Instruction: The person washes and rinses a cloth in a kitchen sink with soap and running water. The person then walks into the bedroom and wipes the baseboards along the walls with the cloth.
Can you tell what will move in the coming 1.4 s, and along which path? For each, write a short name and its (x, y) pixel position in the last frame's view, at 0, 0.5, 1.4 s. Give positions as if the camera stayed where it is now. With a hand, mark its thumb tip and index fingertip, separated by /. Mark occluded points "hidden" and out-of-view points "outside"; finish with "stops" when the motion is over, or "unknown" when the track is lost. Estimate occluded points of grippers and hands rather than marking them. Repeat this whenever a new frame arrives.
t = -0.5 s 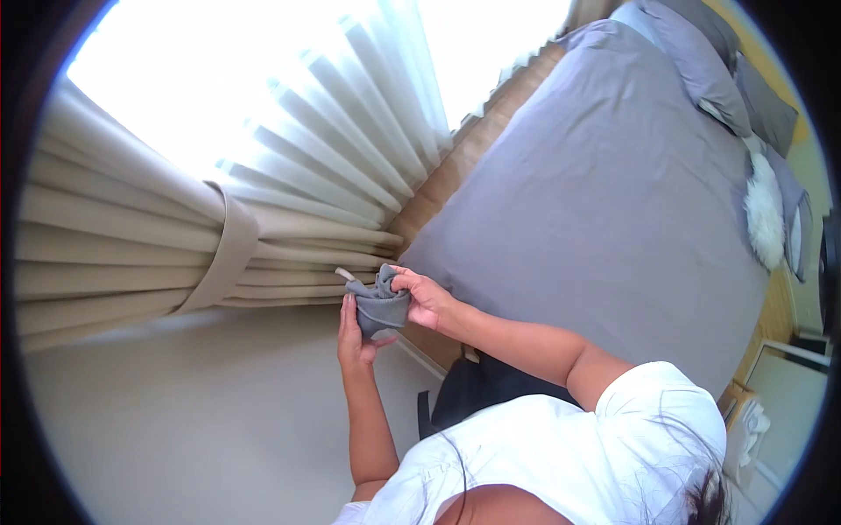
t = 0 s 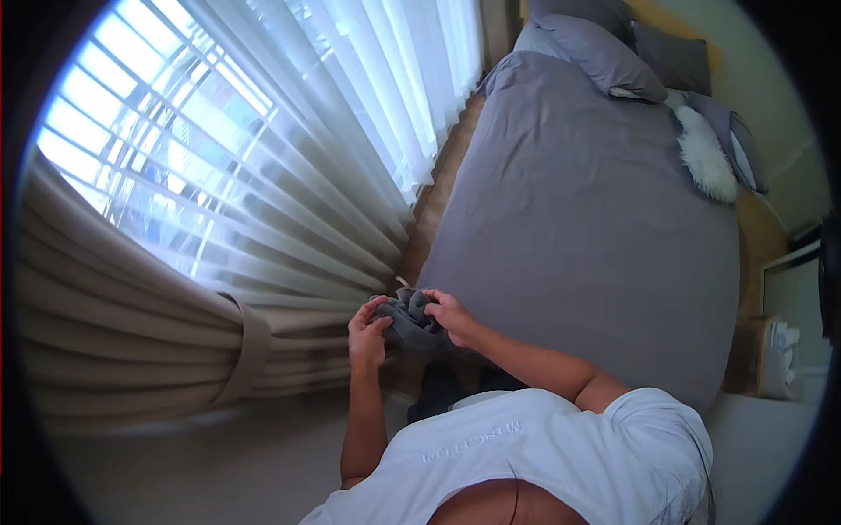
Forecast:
gray cloth: (409, 320) (420, 290) (663, 491)
left hand: (391, 318)/(384, 297) (409, 258)/(416, 250) (701, 423)/(700, 413)
right hand: (424, 308)/(418, 290) (421, 275)/(426, 261) (670, 493)/(671, 489)

